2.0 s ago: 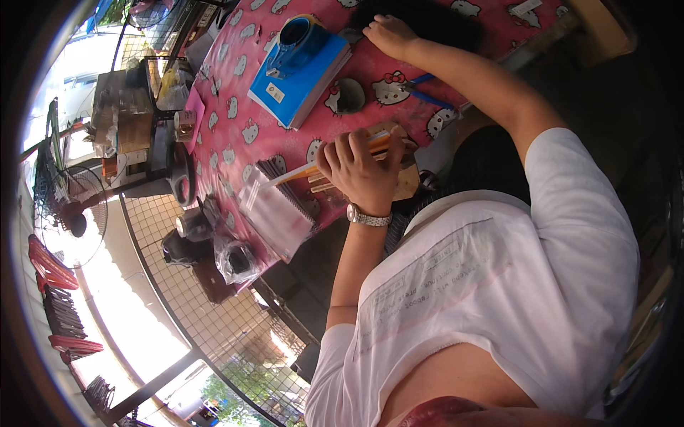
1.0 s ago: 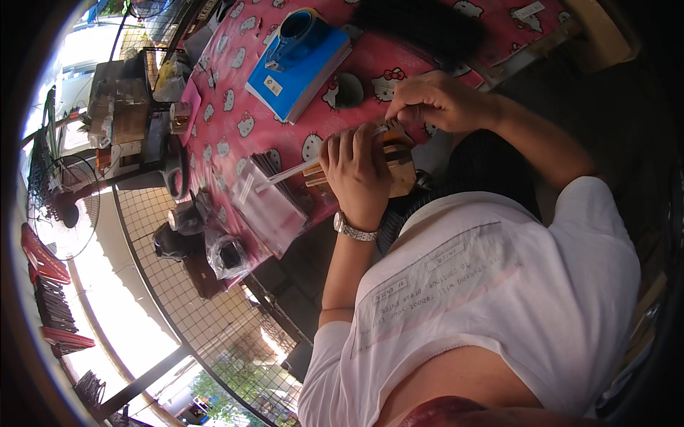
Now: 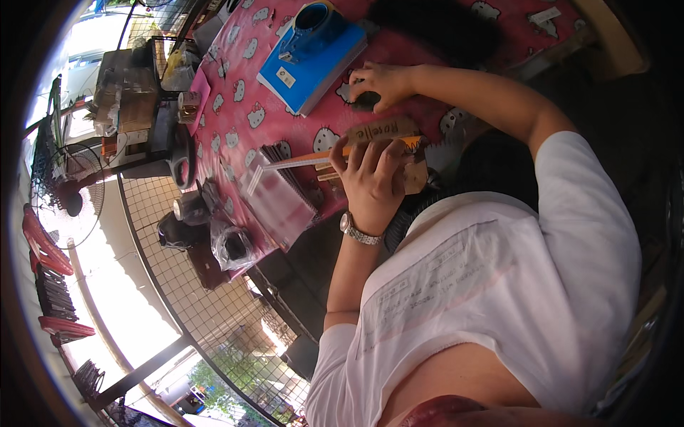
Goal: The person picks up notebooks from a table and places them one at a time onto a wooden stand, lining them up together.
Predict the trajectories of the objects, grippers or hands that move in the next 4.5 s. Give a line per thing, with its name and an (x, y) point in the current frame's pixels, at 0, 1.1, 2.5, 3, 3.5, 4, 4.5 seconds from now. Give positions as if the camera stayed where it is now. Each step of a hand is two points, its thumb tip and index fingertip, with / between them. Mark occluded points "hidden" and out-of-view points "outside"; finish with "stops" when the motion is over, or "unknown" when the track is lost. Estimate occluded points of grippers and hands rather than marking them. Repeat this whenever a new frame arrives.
orange notebook: (333, 156) (330, 161) (357, 155) (361, 144) (372, 139) (364, 142) (353, 131)
dark green rubber pad: (364, 97) (389, 131) (367, 135) (327, 145) (323, 136) (291, 149) (369, 86)
black spiral coil: (436, 142) (420, 142) (427, 137) (399, 129) (395, 125) (373, 137) (361, 112)
left hand: (403, 154)/(400, 145) (400, 151)/(376, 142) (371, 156)/(345, 147) (348, 157)/(322, 156) (325, 157)/(306, 149) (307, 159)/(295, 151) (298, 162)/(284, 157)
right hand: (380, 111)/(360, 98) (451, 135)/(397, 130) (395, 125)/(360, 136) (356, 119)/(343, 127) (330, 123)/(321, 130) (309, 127)/(298, 142) (384, 92)/(369, 82)

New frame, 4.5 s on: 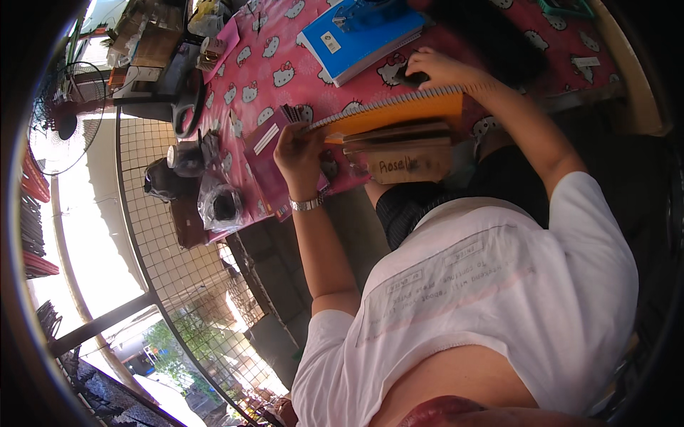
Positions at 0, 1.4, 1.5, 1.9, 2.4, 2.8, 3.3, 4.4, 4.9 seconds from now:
orange notebook: (387, 113) (327, 107) (286, 126) (194, 156) (276, 162) (292, 196) (306, 202) hidden hidden
bunch of purple notebooks: (269, 160) (269, 160) (269, 160) (281, 168) (228, 76) (257, 160) (270, 145) stops
blue tape dispenser: (367, 13) (367, 13) (367, 13) (367, 13) (367, 13) (367, 13) (367, 13) (361, 6) outside
blue-handled pliers: hidden (280, 162) (273, 187) (322, 191) (196, 144) (280, 102) (375, 74) (477, 80) (477, 80)
black spiral coil: (401, 97) (306, 90) (257, 104) (154, 167) (308, 151) hidden hidden hidden hidden
left hand: (325, 130)/(311, 122) (258, 161)/(257, 155) (223, 178)/(222, 172) (178, 207)/(173, 210) (256, 203)/(256, 200) (254, 217)/(253, 214) (273, 184)/(257, 185) (352, 73)/(343, 56) (346, 61)/(346, 55)
right hand: (420, 86)/(407, 74) (293, 176)/(292, 160) (286, 195)/(287, 174) (304, 165)/(318, 147) (220, 137)/(214, 110) (284, 166)/(291, 148) (360, 82)/(359, 61) (372, 22)/(371, 8) (366, 2)/outside

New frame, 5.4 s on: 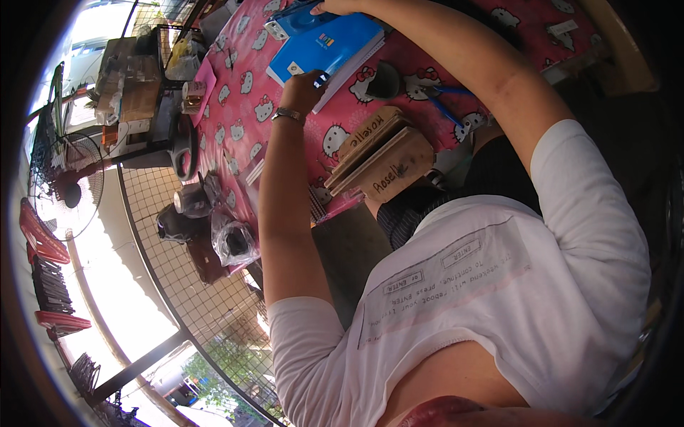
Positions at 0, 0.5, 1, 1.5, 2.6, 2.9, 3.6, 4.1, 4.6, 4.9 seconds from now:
light blue notebook: (324, 48) (316, 44) (316, 41) (310, 48) (313, 55) (310, 58) (329, 127) (325, 182) (328, 178) (322, 182)
blue tape dispenser: (299, 18) outside outside outside outside outside outside outside hidden hidden
left hand: (327, 83)/(323, 71) (313, 80)/(319, 60) (333, 79)/(318, 72) (334, 84)/(318, 68) (332, 94)/(320, 73) (332, 96)/(320, 73) (269, 142)/(272, 129) (385, 144)/(372, 133) (395, 130)/(382, 134) (386, 128)/(367, 127)
right hand: (314, 14)/(312, 3) outside outside (354, 34)/(366, 31) (369, 49)/(373, 43) (356, 56)/(367, 49) (364, 91)/(358, 79) (398, 128)/(395, 103) outside (405, 86)/(388, 81)

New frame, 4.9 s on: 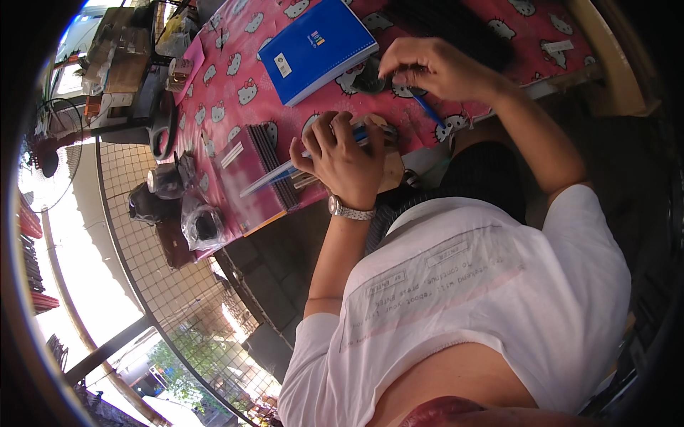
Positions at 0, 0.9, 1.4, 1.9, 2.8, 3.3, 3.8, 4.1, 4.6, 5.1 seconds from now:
light blue notebook: (299, 164) (297, 164) (301, 168) (297, 172) (309, 165) (326, 158) (320, 157) (330, 154) (337, 146) (344, 145)
dark green rubber pad: (370, 77) (370, 77) (366, 82) (352, 134) (371, 120) (349, 126) (310, 144) (315, 138) (307, 138) (299, 156)
black spiral coil: (411, 77) (395, 117) (405, 128) (396, 135) (415, 127) (401, 130) (388, 130) (378, 133) (371, 131) (369, 135)
left hand: (368, 119)/(349, 116) (370, 130)/(354, 116) (366, 142)/(363, 132) (354, 150)/(336, 144) (358, 149)/(336, 142) (359, 153)/(333, 145) (317, 167)/(292, 162) (325, 162)/(299, 158) (321, 164)/(297, 153) (294, 172)/(281, 163)
right hand: (393, 79)/(377, 72) (387, 123)/(366, 110) (366, 88)/(361, 72) (372, 129)/(355, 125) (389, 132)/(354, 128) (396, 133)/(352, 137) (342, 140)/(326, 142) (335, 141)/(312, 145) (336, 144)/(311, 147) (320, 145)/(297, 150)

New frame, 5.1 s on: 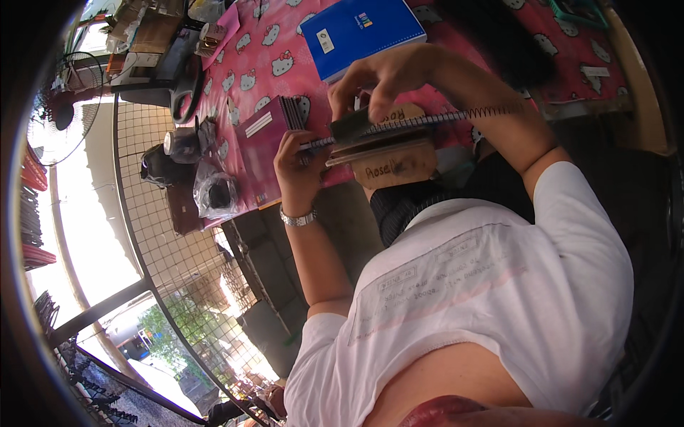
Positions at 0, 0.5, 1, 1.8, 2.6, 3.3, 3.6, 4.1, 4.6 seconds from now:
light blue notebook: (383, 128) (378, 126) (371, 124) (374, 130) (385, 109) (384, 101) (281, 110) (266, 152) (268, 151)
dark green rubber pad: (352, 126) (423, 71) (443, 70) (474, 69) stops
blue-handled pliers: (472, 104) (472, 104) hidden hidden (478, 95) (338, 158) (430, 102) (469, 114) (469, 114)
black spiral coil: (417, 121) (400, 116) (346, 108) (427, 67) (374, 88) (365, 77) (229, 109) (292, 139) (292, 142)
left hand: (327, 147)/(315, 136) (320, 143)/(310, 135) (328, 133)/(316, 133) (328, 139)/(303, 130) (314, 129)/(312, 124) (312, 136)/(310, 123) (248, 165)/(243, 161) (247, 193)/(243, 192) (253, 196)/(251, 194)
right hand: (368, 121)/(339, 124) (427, 92)/(416, 76) (358, 109)/(368, 94) (330, 162)/(340, 138) (481, 105)/(488, 77) (340, 182)/(329, 143) (420, 137)/(416, 90) (438, 48)/(441, 40) (390, 49)/(385, 39)

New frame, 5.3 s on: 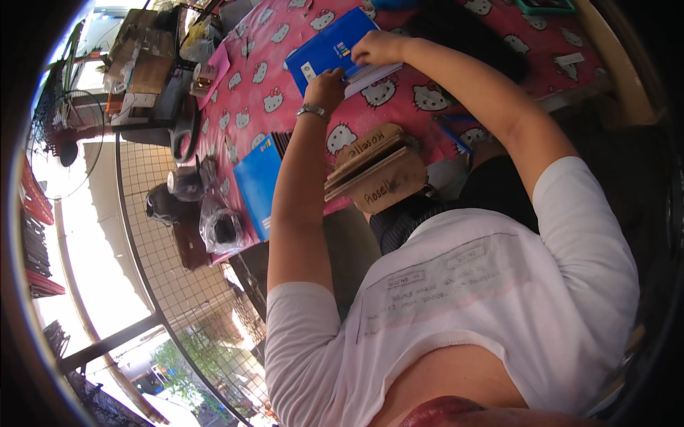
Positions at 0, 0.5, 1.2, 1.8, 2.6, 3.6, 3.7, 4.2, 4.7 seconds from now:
dark blue notebook: (333, 53) (334, 49) (337, 42) (380, 139) (354, 146) (356, 149) stops
dark green rubber pad: (454, 83) (454, 83) (454, 83) (454, 83) (454, 83) (454, 83) (454, 83) (458, 89) (411, 128)
black spiral coil: hidden hidden hidden hidden hidden (446, 125) (442, 129) (443, 136) (436, 143)
left hand: (347, 78)/(340, 72) (343, 69)/(337, 68) (340, 63)/(335, 56) (332, 166)/(335, 153) (419, 126)/(383, 125) (408, 136)/(404, 119) (412, 137)/(409, 120) (411, 141)/(410, 125) (399, 149)/(384, 135)
right hand: (362, 54)/(359, 53) (385, 56)/(394, 55) (376, 14)/(367, 15) (406, 156)/(401, 125) (428, 32)/(426, 28) (441, 133)/(423, 126) (438, 130)/(420, 114) (452, 91)/(433, 78) (432, 131)/(406, 120)

